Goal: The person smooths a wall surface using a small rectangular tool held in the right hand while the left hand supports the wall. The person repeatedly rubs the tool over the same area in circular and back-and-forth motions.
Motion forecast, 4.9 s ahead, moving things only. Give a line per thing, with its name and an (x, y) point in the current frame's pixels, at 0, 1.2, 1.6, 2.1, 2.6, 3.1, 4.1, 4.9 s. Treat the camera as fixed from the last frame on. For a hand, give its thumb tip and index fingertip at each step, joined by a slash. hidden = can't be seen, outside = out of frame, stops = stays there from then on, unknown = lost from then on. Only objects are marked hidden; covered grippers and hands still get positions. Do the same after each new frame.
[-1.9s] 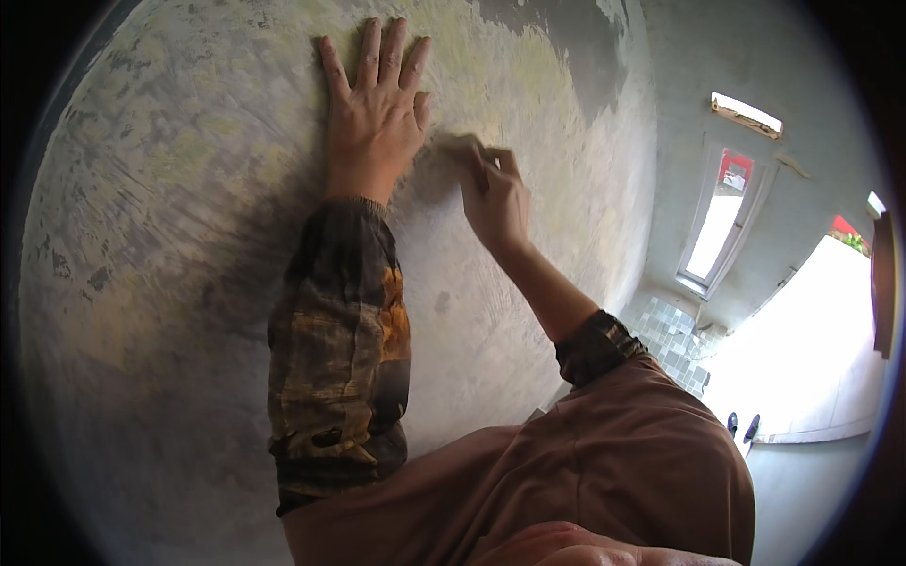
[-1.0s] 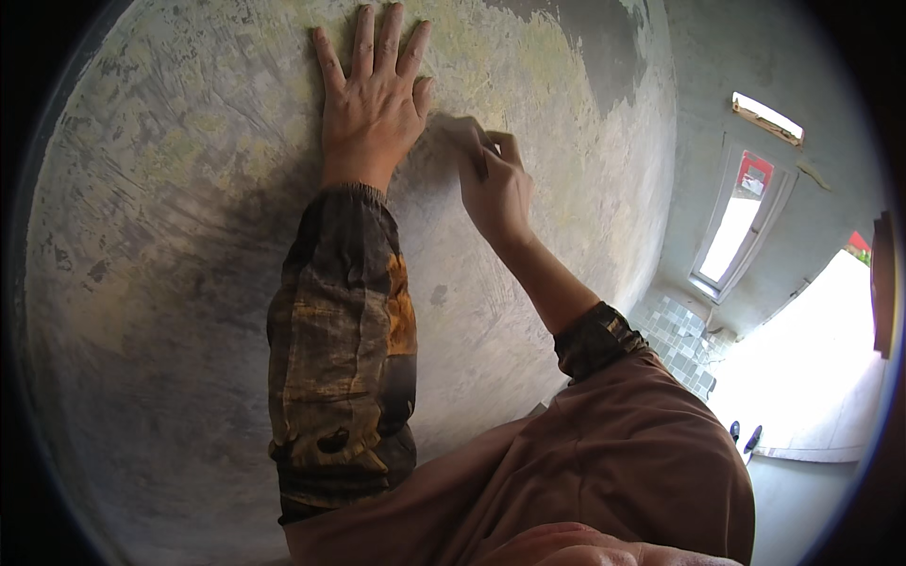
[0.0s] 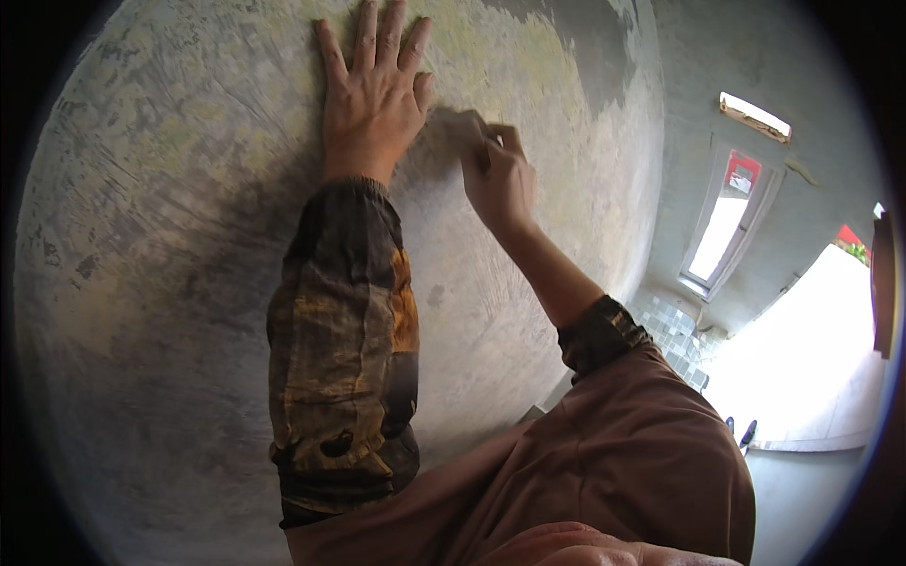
brown sandpaper sheet: (469, 132) (472, 118) (470, 98) (475, 99) (484, 122) (484, 135) (495, 118) (500, 103)
right hand: (464, 138)/(459, 126) (468, 125)/(461, 124) (464, 106)/(461, 105) (472, 111)/(468, 105) (476, 129)/(471, 127) (479, 134)/(475, 122) (488, 133)/(482, 118) (492, 114)/(492, 94)

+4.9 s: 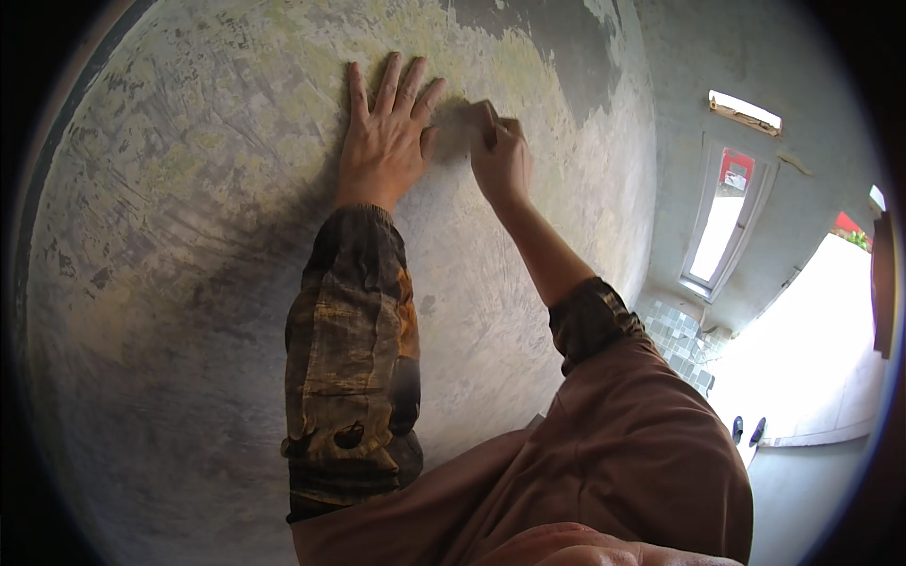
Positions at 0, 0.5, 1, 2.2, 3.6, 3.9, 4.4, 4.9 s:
brown sandpaper sheet: (483, 122) (485, 111) (489, 133) (495, 136) (620, 277) (619, 282) (578, 277) (567, 273)
right hand: (475, 134)/(475, 112) (478, 123)/(480, 106) (480, 144)/(479, 126) (490, 147)/(489, 125) (608, 266)/(608, 267) (604, 270)/(606, 270) (564, 270)/(567, 269) (557, 273)/(557, 270)

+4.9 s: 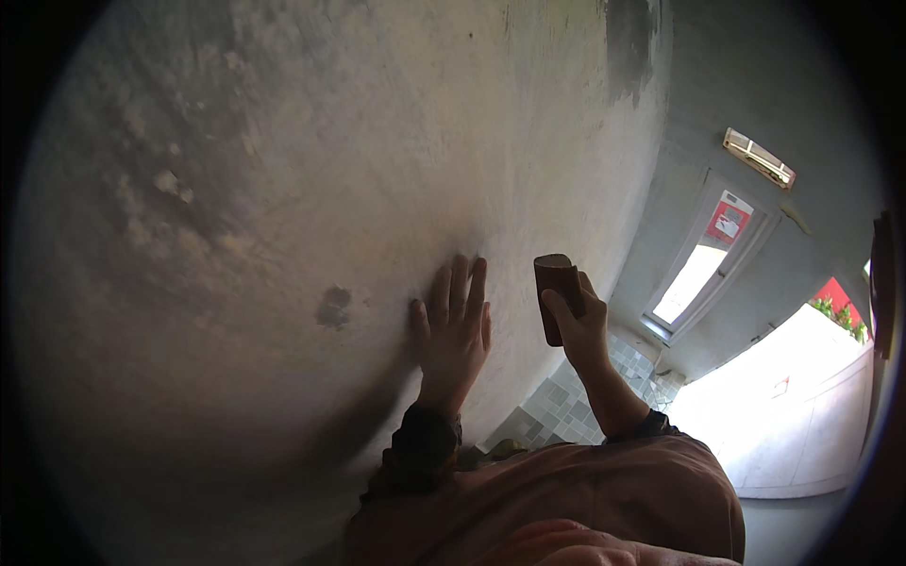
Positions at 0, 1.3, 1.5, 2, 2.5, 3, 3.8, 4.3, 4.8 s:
brown sandpaper sheet: (558, 297) (505, 249) (497, 225) (468, 214) (493, 183) (498, 200) (490, 171) (491, 210) (490, 224)
left hand: (481, 308)/(476, 266) (472, 325)/(468, 293) (470, 325)/(465, 295) (458, 272)/(437, 240) (458, 253)/(428, 219) stops
right hand: (545, 295)/(543, 291) (504, 252)/(508, 238) (498, 247)/(503, 232) (481, 240)/(476, 218) (504, 207)/(504, 192) (501, 208)/(502, 188) (502, 190)/(501, 178) (497, 212)/(496, 193) (488, 220)/(489, 200)

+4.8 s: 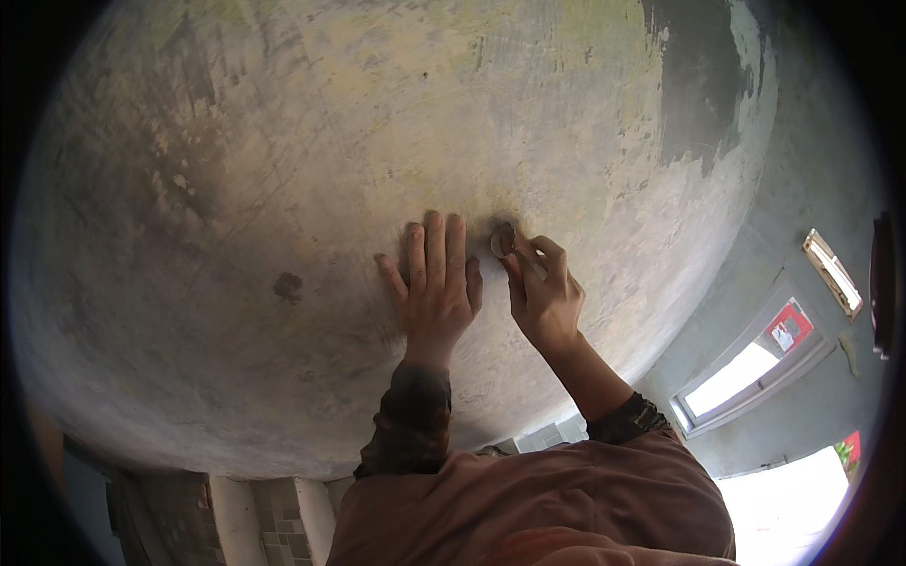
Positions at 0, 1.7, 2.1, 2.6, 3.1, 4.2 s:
brown sandpaper sheet: (504, 245) (473, 245) (473, 239) (466, 243) (463, 227) (468, 221)
left hand: (467, 259)/(449, 217) (506, 305)/(466, 245) (497, 287)/(468, 230) (493, 263)/(482, 218) (485, 246)/(481, 197) (468, 243)/(485, 192)
right hand: (505, 240)/(508, 219) (498, 271)/(481, 242) (495, 262)/(481, 233) (551, 202)/(538, 169) (519, 102)/(530, 48) (521, 104)/(529, 51)

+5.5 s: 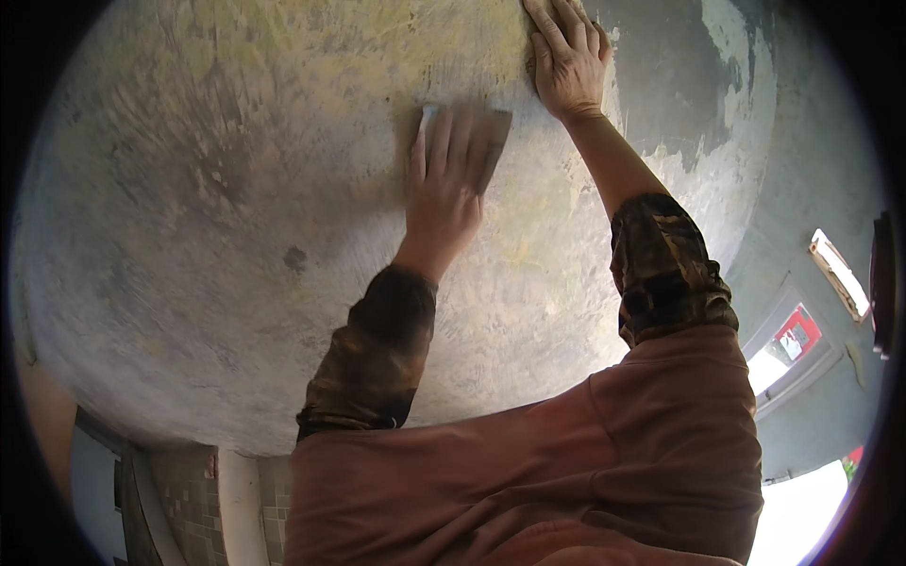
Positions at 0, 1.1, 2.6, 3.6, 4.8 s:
brown sandpaper sheet: (464, 144) (486, 33) (458, 25) (465, 33) (443, 30)
left hand: (480, 169)/(483, 117) (513, 72)/(506, 18) (498, 62)/(485, 5) (505, 72)/(483, 18) (486, 58)/outside
right hand: (536, 32)/outside (573, 25)/outside (577, 26)/outside (577, 24)/outside (571, 20)/outside

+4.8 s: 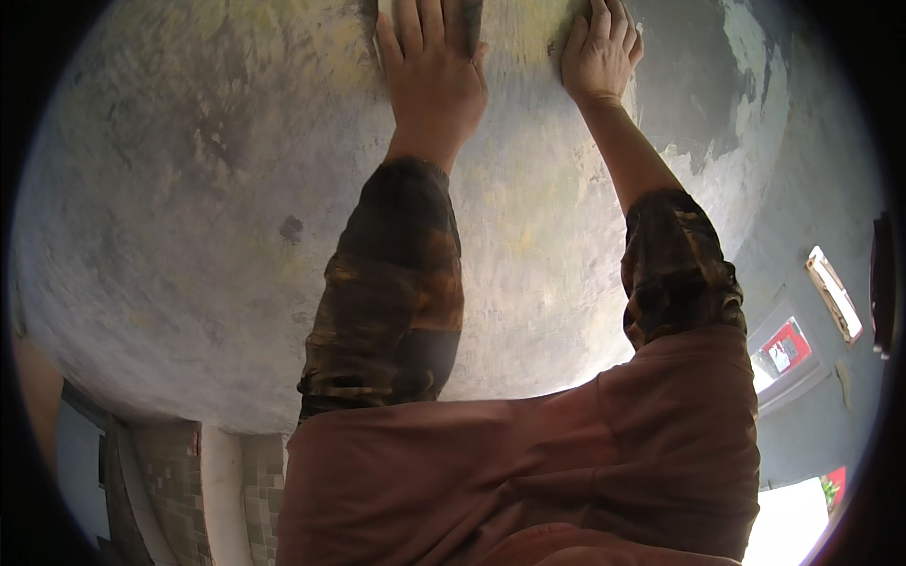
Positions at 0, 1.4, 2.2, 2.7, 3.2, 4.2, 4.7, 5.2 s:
brown sandpaper sheet: (436, 17) (440, 215) (440, 234) (427, 244) (452, 254) (487, 208) (487, 156) (487, 125)
left hand: (480, 47)/outside (467, 226)/(453, 180) (464, 253)/(448, 216) (456, 252)/(438, 208) (469, 270)/(460, 228) (500, 229)/(504, 183) (501, 190)/(504, 139) (505, 163)/(506, 108)
right hand: (574, 13)/outside (526, 3)/outside (474, 107)/(463, 64) unknown

